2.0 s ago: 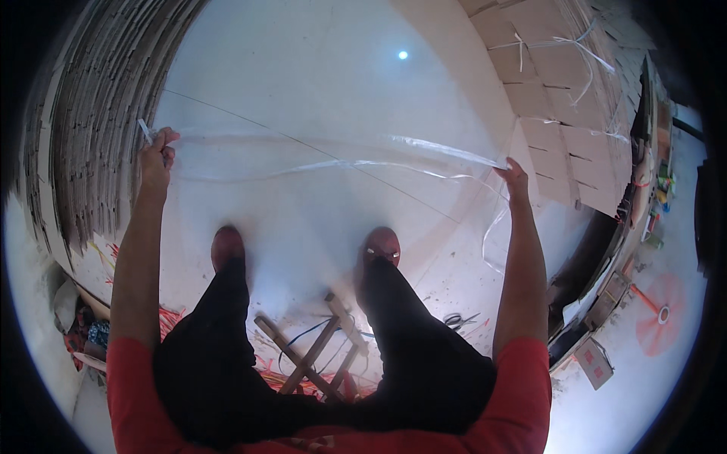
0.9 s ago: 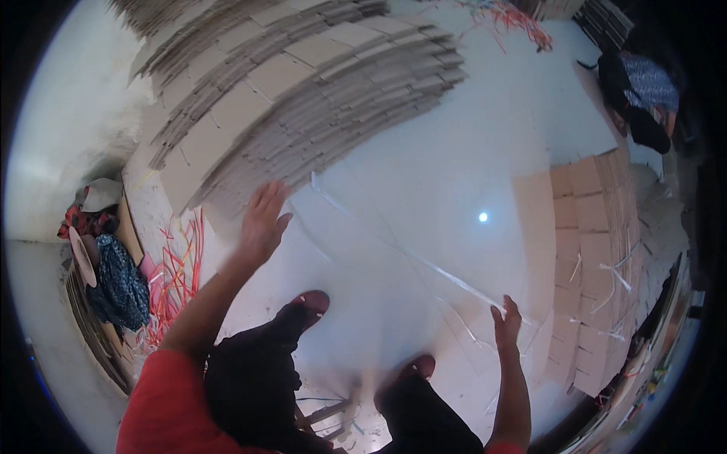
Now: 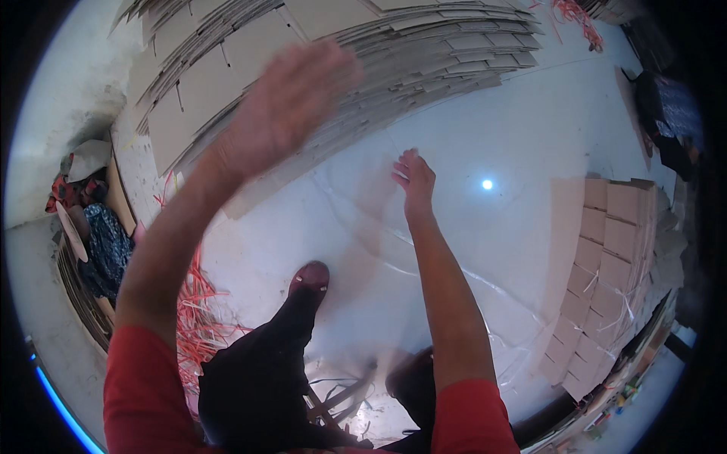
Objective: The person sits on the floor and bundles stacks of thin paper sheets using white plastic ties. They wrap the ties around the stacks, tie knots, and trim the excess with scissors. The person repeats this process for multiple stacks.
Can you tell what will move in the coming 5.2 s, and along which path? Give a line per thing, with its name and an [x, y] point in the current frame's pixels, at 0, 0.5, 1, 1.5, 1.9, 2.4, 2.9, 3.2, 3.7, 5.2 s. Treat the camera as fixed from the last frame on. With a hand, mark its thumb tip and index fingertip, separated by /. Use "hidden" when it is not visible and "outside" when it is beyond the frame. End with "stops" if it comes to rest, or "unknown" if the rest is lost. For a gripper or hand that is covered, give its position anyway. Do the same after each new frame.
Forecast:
stack of flat cardboard sheets: [341, 96] [318, 90] [308, 98] [308, 86] [306, 76] [401, 130] hidden hidden [472, 308] [474, 306]
left hand: [321, 114]/[353, 75] [336, 176]/[346, 156] [335, 184]/[327, 160] [332, 186]/[334, 163] [331, 29]/outside [361, 145]/[397, 71] unknown
right hand: [412, 153]/[402, 156] [405, 119]/[384, 128] [414, 116]/[384, 124] [387, 93]/[377, 99] [376, 92]/[370, 88] [372, 176]/[380, 162] [607, 278]/[610, 238] [551, 336]/[553, 310] [459, 296]/[481, 267] [452, 308]/[489, 278]

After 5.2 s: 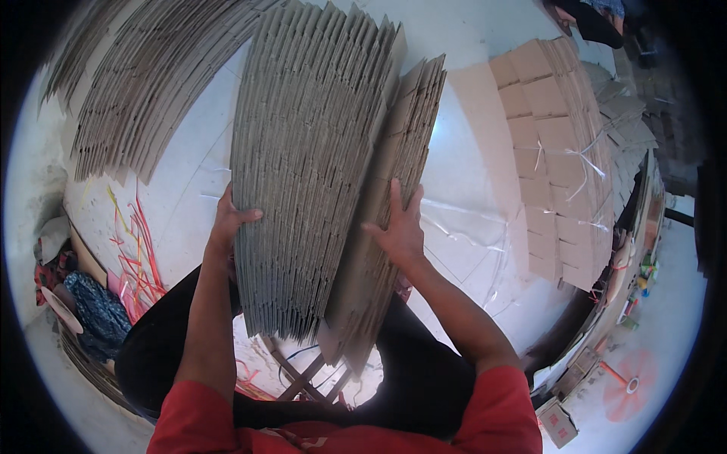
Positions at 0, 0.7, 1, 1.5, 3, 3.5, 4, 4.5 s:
stack of flat cardboard sheets: [324, 182] [317, 187] [324, 207] [316, 222] [331, 162] [304, 158] [319, 9] [309, 65]
left hand: [258, 215]/[251, 179] [269, 217]/[250, 171] [278, 210]/[265, 175] [274, 202]/[259, 169] [243, 214]/[242, 168] [131, 211]/[102, 120] unknown
right hand: [377, 225]/[400, 180] [360, 190]/[397, 143] [370, 192]/[400, 164] [330, 289]/[324, 243] [381, 224]/[418, 174] [474, 287]/[595, 99] unknown

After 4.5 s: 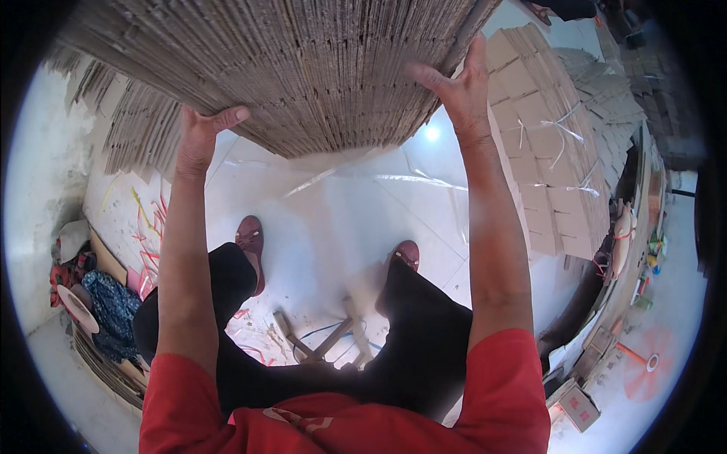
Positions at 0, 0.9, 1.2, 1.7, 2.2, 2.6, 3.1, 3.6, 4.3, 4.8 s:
stack of flat cardboard sheets: [312, 62] [354, 137] [371, 171] [354, 167] [349, 179] [351, 174] [361, 161] [355, 156] stops
left hand: [245, 109]/[222, 72] [247, 104]/[241, 82] [345, 156]/[333, 137] [323, 159]/[315, 148] [320, 150]/[312, 141] [319, 170]/[313, 154] [322, 173]/[317, 158] [316, 173]/[311, 157] stops
right hand: [406, 68]/[454, 21] [457, 76]/[456, 68] [410, 151]/[419, 144] [391, 156]/[404, 152] [392, 144]/[397, 146] [390, 165]/[398, 159] [435, 103]/[448, 104] [423, 65]/[433, 66] [417, 64]/[422, 59] [407, 63]/[419, 59]

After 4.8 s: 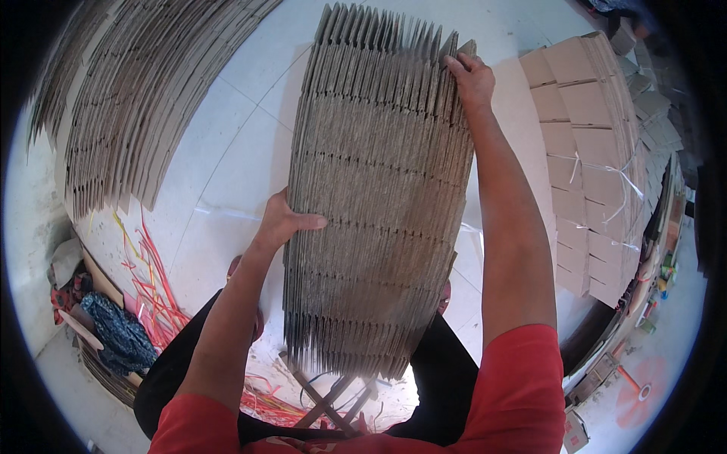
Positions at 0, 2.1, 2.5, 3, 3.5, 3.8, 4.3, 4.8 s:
thin bunch of cardboard sheets: hidden hidden hidden hidden hidden hidden [305, 137] [279, 129]
left hand: [322, 223]/[314, 190] [322, 222]/[314, 188] [322, 223]/[314, 187] [322, 223]/[312, 184] [324, 220]/[312, 183] [323, 219]/[310, 184] [306, 207]/[259, 170] [263, 203]/[238, 160]
right hand: [448, 61]/[463, 55] [398, 45]/[416, 43] [386, 42]/[407, 39] [394, 45]/[375, 15] [387, 48]/[354, 22] [373, 46]/[345, 30] [380, 46]/[369, 34] [313, 240]/[305, 196]

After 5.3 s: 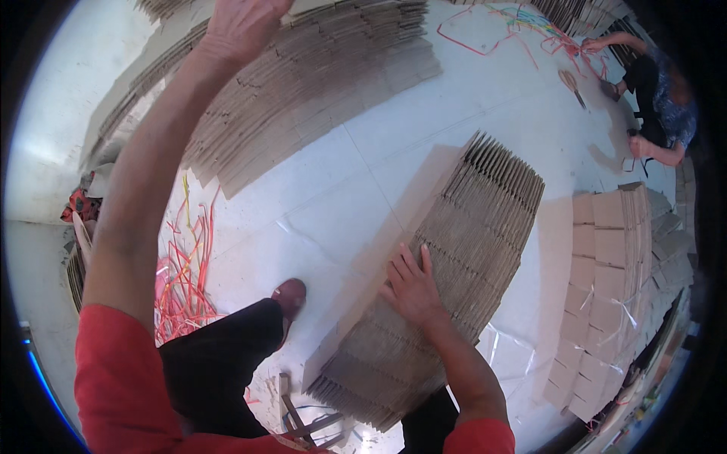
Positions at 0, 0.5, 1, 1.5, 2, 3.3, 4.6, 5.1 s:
stack of flat cardboard sheets: [437, 278] [419, 284] [418, 282] [423, 280] [431, 288] [435, 305] [444, 309] [457, 314]
white plastic tie: [494, 346] [494, 346] [494, 346] [390, 213] [398, 211] [419, 230] [410, 222] [419, 230]
left hand: [266, 13]/outside [341, 211]/[340, 205] [354, 271]/[352, 266] [375, 204]/[375, 203] [397, 199]/[393, 208] [506, 301]/[500, 300] [491, 293]/[488, 290] [501, 295]/[498, 293]
right hand: [380, 288]/[390, 264] [381, 288]/[390, 266] [381, 288]/[389, 266] [381, 292]/[389, 273] [378, 290]/[387, 271] [448, 332]/[475, 316] [491, 278]/[490, 283] [521, 289]/[523, 275]

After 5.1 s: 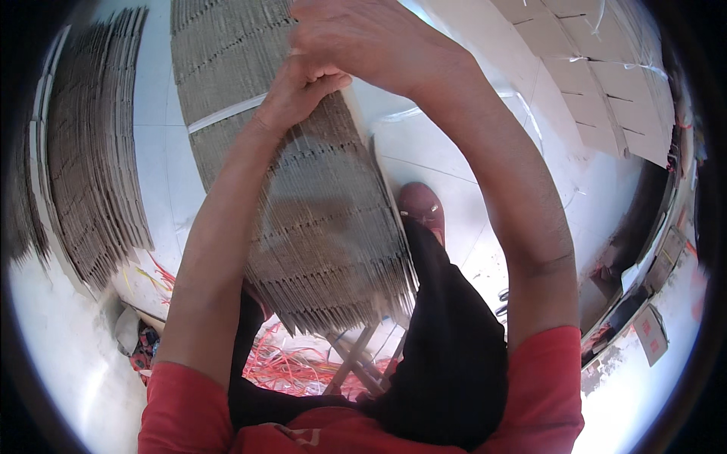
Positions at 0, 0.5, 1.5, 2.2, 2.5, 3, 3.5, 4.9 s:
stack of flat cardboard sheets: [301, 153] [278, 146] [292, 151] [283, 156] stops
white plastic tie: [239, 108] [245, 102] [273, 93] [230, 113] [216, 117] [337, 81] [314, 80] [321, 72]
left hand: [344, 72]/[345, 72] [337, 36]/[345, 43] [199, 110]/[198, 95] [333, 108]/[347, 23] [321, 86]/[354, 28] [325, 75]/[326, 78] [286, 86]/[279, 84] [311, 68]/[304, 79]
right hand: [326, 43]/[300, 27] [358, 72]/[355, 43] [350, 56]/[335, 78] [337, 57]/[326, 75] [348, 47]/[342, 61] [355, 81]/[355, 70] [374, 71]/[378, 84] [373, 45]/[369, 62]

